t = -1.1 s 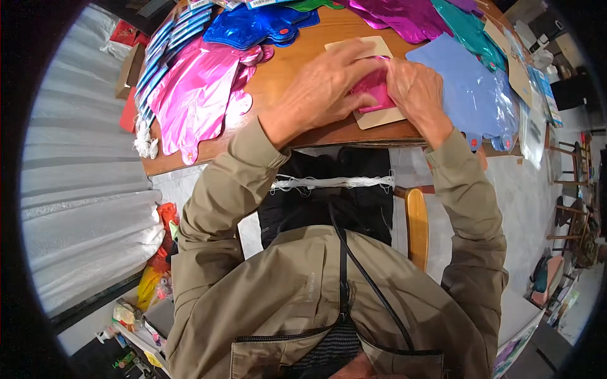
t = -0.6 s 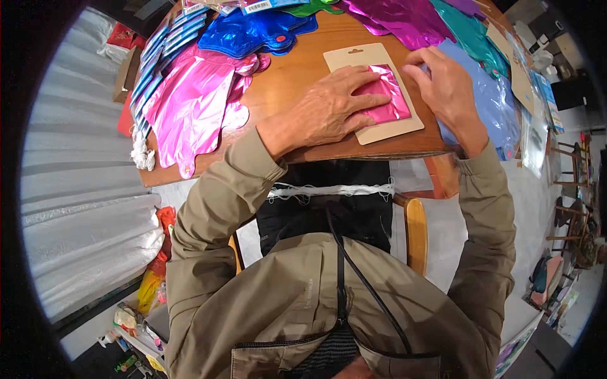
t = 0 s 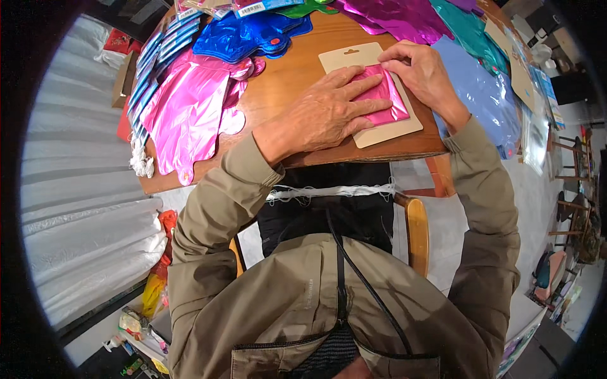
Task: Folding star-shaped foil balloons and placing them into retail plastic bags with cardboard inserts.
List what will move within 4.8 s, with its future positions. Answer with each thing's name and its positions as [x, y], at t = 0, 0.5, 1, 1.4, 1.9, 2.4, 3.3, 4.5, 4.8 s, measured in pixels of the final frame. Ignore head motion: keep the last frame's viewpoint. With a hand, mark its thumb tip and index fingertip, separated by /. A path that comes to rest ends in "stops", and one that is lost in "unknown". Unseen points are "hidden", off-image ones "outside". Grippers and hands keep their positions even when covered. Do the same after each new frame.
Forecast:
folded pink foil balloon: [377, 96] [375, 96] [374, 93] [373, 87] [376, 111] [380, 116] [377, 126] hidden hidden
tan cardboard insert with blue barcode flap: [370, 93] [370, 93] [366, 91] [365, 86] [370, 108] [373, 113] [372, 125] [356, 110] [351, 106]
clear plastic bag: hidden hidden hidden hidden hidden hidden hidden [547, 145] [538, 135]
left hand: [369, 120]/[386, 101] [373, 122]/[386, 102] [371, 119]/[384, 99] [361, 105]/[381, 86] [362, 137]/[387, 115] [362, 148]/[392, 130] [366, 159]/[399, 133] [528, 148]/[532, 140] [522, 144]/[525, 138]
right hand: [390, 63]/[384, 61] [414, 115]/[399, 100] [403, 119]/[400, 116] [394, 106]/[403, 102] [420, 131]/[426, 130] [393, 150]/[378, 164] [384, 151]/[373, 169] [359, 156]/[348, 156] [379, 182]/[366, 156]

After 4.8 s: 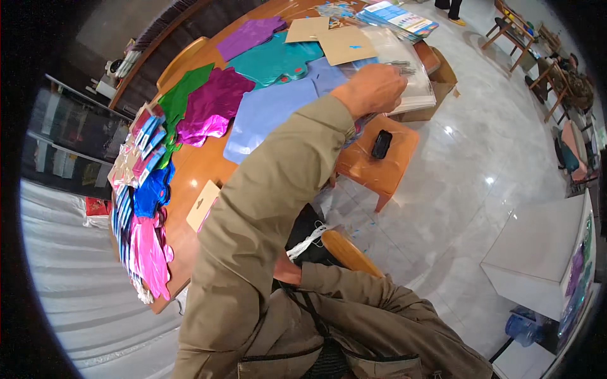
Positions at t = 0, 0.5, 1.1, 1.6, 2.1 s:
tan cardboard insert with blue barcode flap: [213, 208] [203, 208] [203, 209] [214, 215] [226, 221]
clear plastic bag: [402, 66] [398, 65] [390, 57] [340, 39] [193, 128]
left hand: [397, 92]/[396, 84] [395, 88]/[390, 88] [370, 67]/[364, 70] [322, 20]/[318, 18] [176, 134]/[181, 128]
right hand: [268, 244]/[246, 233] [244, 249]/[239, 228] [264, 237]/[246, 227] [246, 245]/[251, 248] [239, 233]/[244, 243]

